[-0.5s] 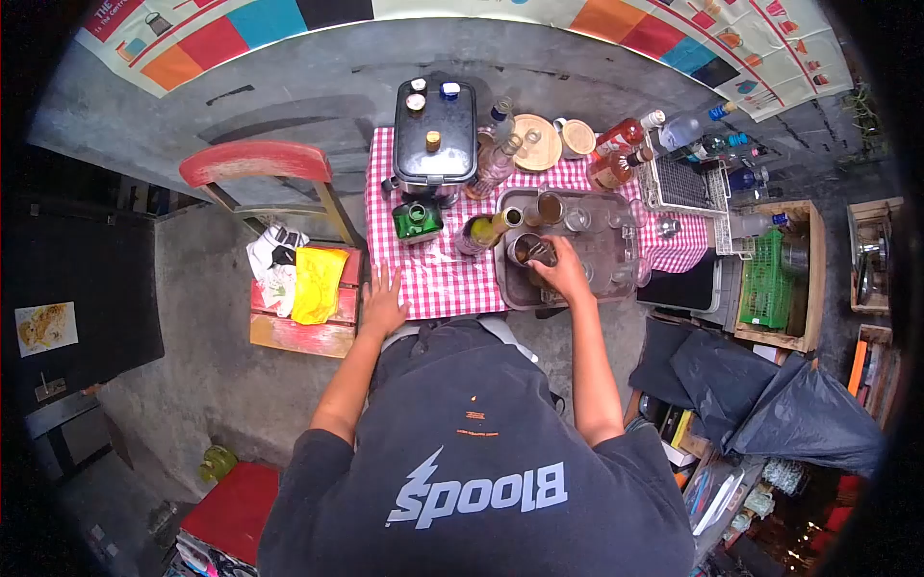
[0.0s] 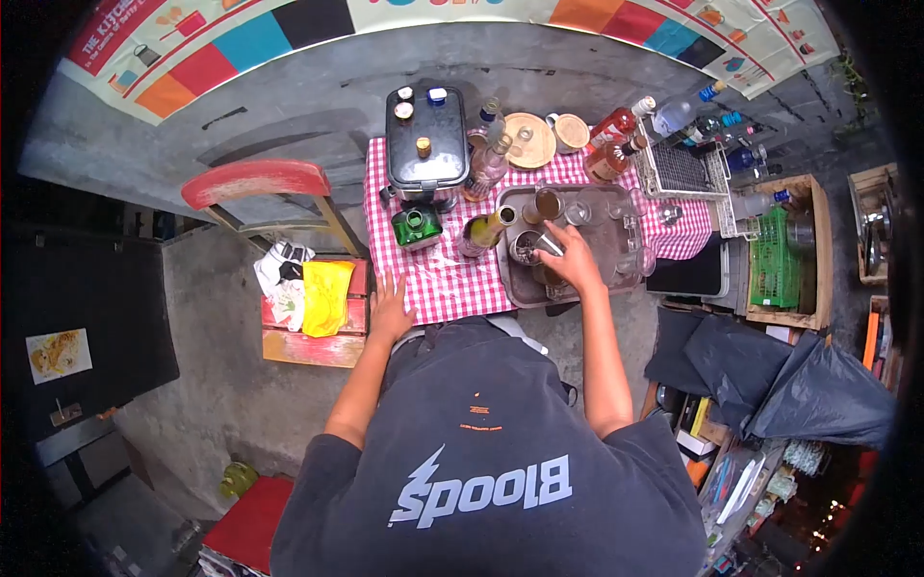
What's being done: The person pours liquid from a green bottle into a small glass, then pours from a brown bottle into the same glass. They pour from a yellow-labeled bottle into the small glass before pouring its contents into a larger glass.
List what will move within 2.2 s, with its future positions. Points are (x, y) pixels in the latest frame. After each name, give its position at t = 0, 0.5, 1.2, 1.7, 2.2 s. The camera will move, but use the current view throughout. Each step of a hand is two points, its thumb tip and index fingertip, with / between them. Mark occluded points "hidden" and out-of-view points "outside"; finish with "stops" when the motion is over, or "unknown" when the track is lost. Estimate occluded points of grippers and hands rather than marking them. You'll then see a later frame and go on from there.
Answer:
small clear glass: (549, 244) (555, 248) (574, 254) (593, 263) (617, 269)
olive-green bottle with yellow label: (482, 231) (482, 231) (488, 233) (493, 240) (487, 249)
left hand: (414, 310)/(401, 273) (415, 311)/(395, 285) (512, 219)/(488, 180) (514, 220)/(512, 214) (502, 241)/(504, 234)
right hand: (538, 254)/(548, 219) (544, 257)/(559, 231) (566, 267)/(573, 241) (588, 279)/(591, 251) (610, 284)/(613, 255)

